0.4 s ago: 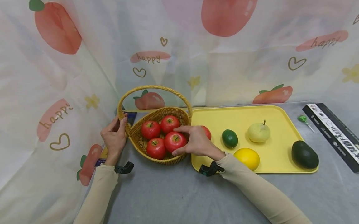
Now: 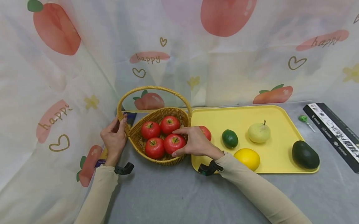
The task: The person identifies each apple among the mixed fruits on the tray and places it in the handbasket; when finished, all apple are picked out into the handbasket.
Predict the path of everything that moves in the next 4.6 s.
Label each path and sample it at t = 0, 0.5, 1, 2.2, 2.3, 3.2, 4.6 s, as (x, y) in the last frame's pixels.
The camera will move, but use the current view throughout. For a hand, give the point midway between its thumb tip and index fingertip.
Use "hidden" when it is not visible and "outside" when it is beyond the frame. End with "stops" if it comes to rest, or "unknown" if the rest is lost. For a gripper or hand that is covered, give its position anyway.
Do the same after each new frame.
red apple: (204, 134) (204, 134) (204, 134) (204, 134) (204, 134) (200, 137) (182, 142)
right hand: (178, 143) (179, 143) (180, 142) (205, 128) (203, 130) (204, 136) (187, 137)

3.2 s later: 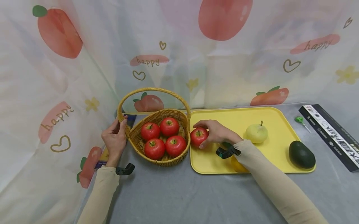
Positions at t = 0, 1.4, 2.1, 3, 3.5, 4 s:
red apple: (199, 137) (182, 139) (157, 138) (141, 133) stops
right hand: (203, 136) (186, 137) (161, 137) (144, 132) (143, 133) (144, 136)

